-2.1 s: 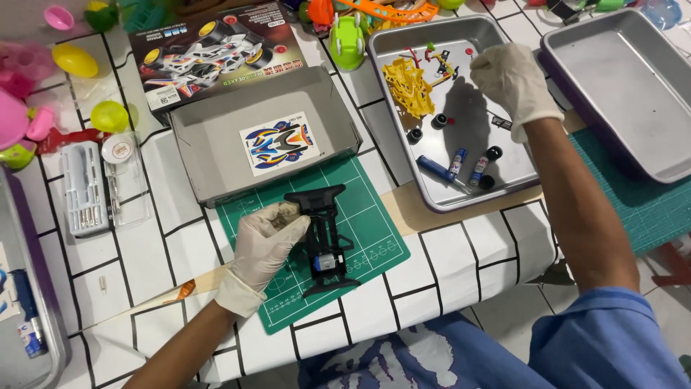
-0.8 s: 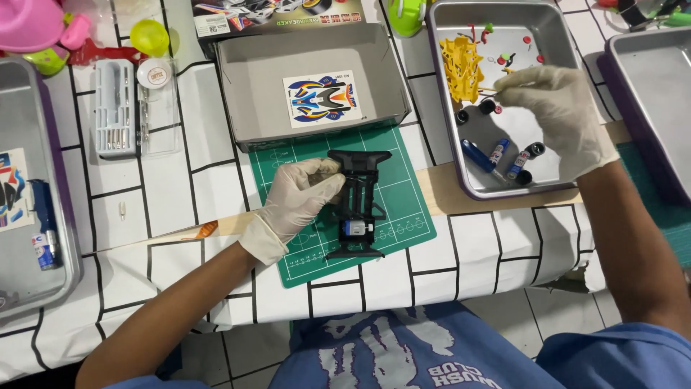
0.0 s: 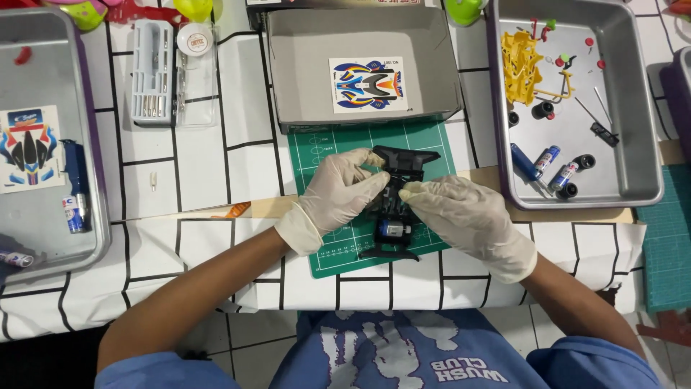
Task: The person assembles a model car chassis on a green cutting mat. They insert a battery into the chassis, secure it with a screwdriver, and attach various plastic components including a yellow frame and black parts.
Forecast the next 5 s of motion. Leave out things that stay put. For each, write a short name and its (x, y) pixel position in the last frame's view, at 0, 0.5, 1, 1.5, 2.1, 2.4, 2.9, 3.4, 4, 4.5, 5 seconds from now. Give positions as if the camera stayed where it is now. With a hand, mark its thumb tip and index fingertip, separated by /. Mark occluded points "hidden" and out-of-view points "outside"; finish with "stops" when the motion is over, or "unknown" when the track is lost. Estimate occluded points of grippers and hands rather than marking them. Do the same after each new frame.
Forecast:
small black clip with metal contacts: (397, 192) (395, 193) (401, 189) (394, 186) (392, 183) (391, 181) (392, 178) (398, 181) (399, 182) hidden hidden
left hand: (389, 179)/(388, 172) (400, 193)/(393, 165) (404, 193)/(394, 157) (393, 192)/(386, 180) (407, 189)/(394, 177) (397, 186)/(388, 175) (400, 195)/(396, 171) (396, 186)/(397, 168) (406, 195)/(399, 168) (397, 181)/(394, 168) (390, 177)/(365, 203)
right hand: (416, 206)/(410, 187) (413, 216)/(407, 196) (404, 203)/(404, 188) (410, 197)/(409, 180) (409, 207)/(407, 188) (402, 198)/(400, 178) (409, 193)/(410, 171) (406, 188)/(409, 166) (403, 186)/(404, 167) (465, 170)/(463, 147) (617, 122)/(612, 104)

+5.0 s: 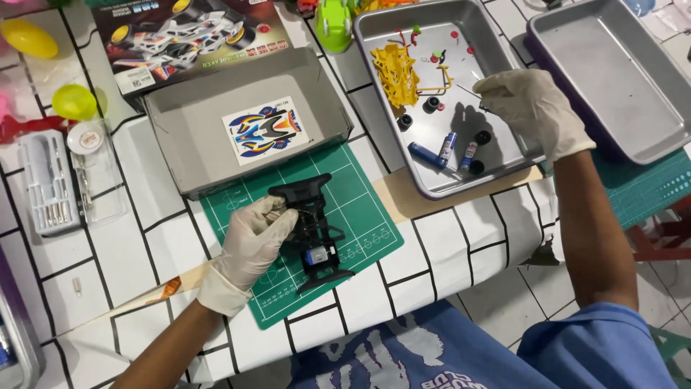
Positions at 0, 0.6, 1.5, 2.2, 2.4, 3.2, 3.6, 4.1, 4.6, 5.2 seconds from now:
black plastic gear cover: (487, 109) (487, 109) hidden (445, 105) (360, 163) (305, 205) (302, 208) (299, 203) (305, 210) (302, 213)
black toy wheel: (483, 137) (494, 135) hidden hidden (499, 132) stops
left hand: (296, 212)/(279, 245) (293, 215)/(290, 228) (292, 217)/(294, 212) (299, 215)/(303, 199) (296, 214)/(300, 212) (297, 216)/(297, 203) (295, 216)/(296, 207) (284, 209)/(283, 211) (283, 205)/(285, 206) (288, 204)/(292, 204)
right hand: (488, 100)/(480, 85) (492, 151)/(470, 139) (473, 114)/(477, 101) (447, 123)/(448, 91) (366, 176)/(359, 156) (307, 209)/(302, 197) (304, 214)/(299, 204) (329, 203)/(323, 178) (314, 211)/(314, 195) (306, 207)/(308, 201)

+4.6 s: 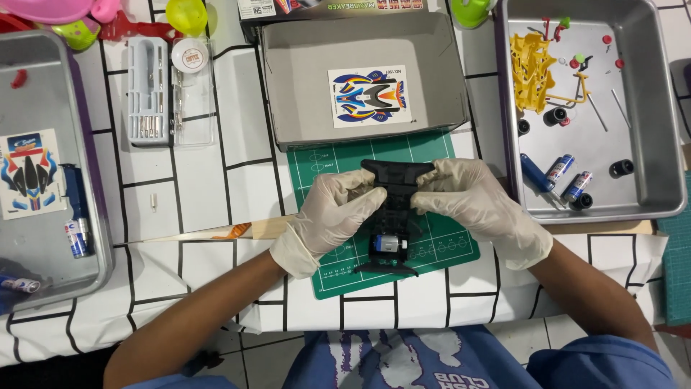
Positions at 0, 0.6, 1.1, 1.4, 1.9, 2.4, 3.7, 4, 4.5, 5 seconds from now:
black model car chassis: (392, 218) (387, 219) (385, 211) (380, 202) (391, 207) (394, 211) (391, 213) (399, 227) (404, 234) (404, 234)
thin metal axle: (597, 112) (597, 112) (597, 112) (597, 112) (597, 112) hidden hidden hidden (636, 95) hidden
yellow plastic sprue frame: (570, 96) (570, 96) (570, 96) (570, 96) (570, 96) (571, 102) (598, 147) stops
blue screwdriver: (538, 175) (538, 175) (538, 175) (538, 175) (581, 153) (577, 172) stops
left hand: (384, 189)/(383, 189) (388, 188)/(388, 189) (379, 179)/(377, 180) (367, 178)/(363, 159) (386, 175)/(377, 144) (392, 188)/(387, 155) (386, 181)/(381, 152) (389, 184)/(377, 168) (539, 124)/(532, 118) (569, 62)/(577, 62)
right hand: (408, 202)/(409, 184) (398, 195)/(401, 188) (411, 196)/(411, 185) (562, 171)/(556, 149) (578, 172)/(586, 140) (602, 115)/(595, 92) (644, 97)/(630, 88) (619, 108)/(608, 109) (660, 101)/(643, 93) outside

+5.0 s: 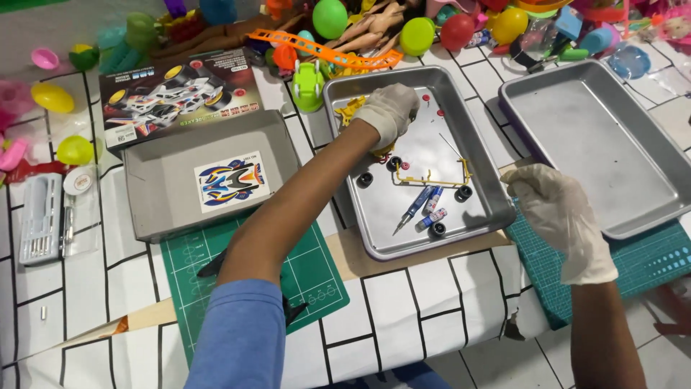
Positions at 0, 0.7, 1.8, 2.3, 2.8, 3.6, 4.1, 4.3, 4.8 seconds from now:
black toy wheel: (463, 193) (463, 193) hidden outside outside outside outside outside (374, 370)
thin metal axle: hidden hidden (524, 243) (320, 383) outside outside (319, 388) (288, 370) (366, 324)
left hand: (402, 119)/(410, 118) (398, 117)/(407, 117) (482, 197)/(475, 192) outside/(305, 372) outside outside outside/(303, 379) outside (257, 334)/(276, 307)
right hand: (510, 185)/(500, 178) (498, 213)/(503, 219) (514, 257)/(507, 242) outside/(325, 376) outside outside outside/(339, 379) outside/(355, 371) (362, 382)/(360, 360)

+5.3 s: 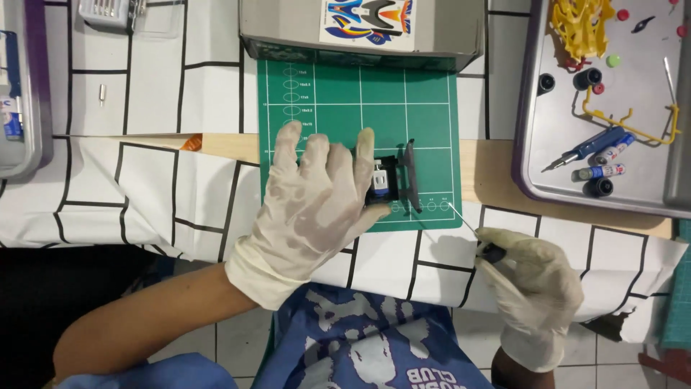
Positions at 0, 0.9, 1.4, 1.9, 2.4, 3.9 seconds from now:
black toy wheel: (491, 253) (511, 170) (517, 167) (522, 170) (507, 178) (448, 208)
thin metal axle: (463, 221) (483, 185) (486, 173) (489, 175) (477, 181) (411, 189)
left hand: (387, 211)/(362, 132) (377, 218)/(334, 145) (374, 212)/(337, 148) (375, 206)/(339, 147) (380, 209)/(335, 149) (390, 251)/(345, 150)
right hand: (506, 270)/(518, 247) (496, 175)/(519, 156) (504, 172)/(518, 162) (514, 165)/(532, 159) (506, 172)/(520, 166) (437, 213)/(440, 193)

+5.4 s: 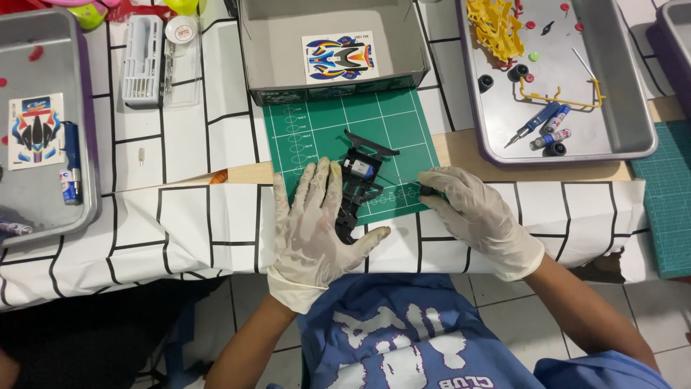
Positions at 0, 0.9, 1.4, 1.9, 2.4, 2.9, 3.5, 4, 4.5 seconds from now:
black model car chassis: (355, 189) (358, 190) (360, 191) (364, 195) (356, 195) (342, 205) (352, 198) (359, 193) (359, 186)
black toy wheel: (429, 191) (409, 184) (402, 178) (405, 182) hidden hidden hidden hidden hidden
thin metal axle: (397, 186) (390, 176) (386, 170) (389, 176) (384, 165) (370, 168) (378, 166) stops
left hand: (388, 233)/(334, 161) (389, 234)/(335, 163) (390, 233)/(331, 157) (387, 228)/(330, 153) (373, 228)/(330, 153) (556, 81)/(555, 71) (541, 50)/(553, 42) (401, 106)/(409, 100) (357, 139)/(357, 138)
right hand: (421, 198)/(423, 177) (403, 191)/(401, 175) (400, 189)/(399, 172) (404, 196)/(402, 175) (398, 190)/(396, 158) (398, 187)/(390, 156) (397, 181)/(384, 159) (403, 190)/(397, 157) (398, 191)/(398, 163)

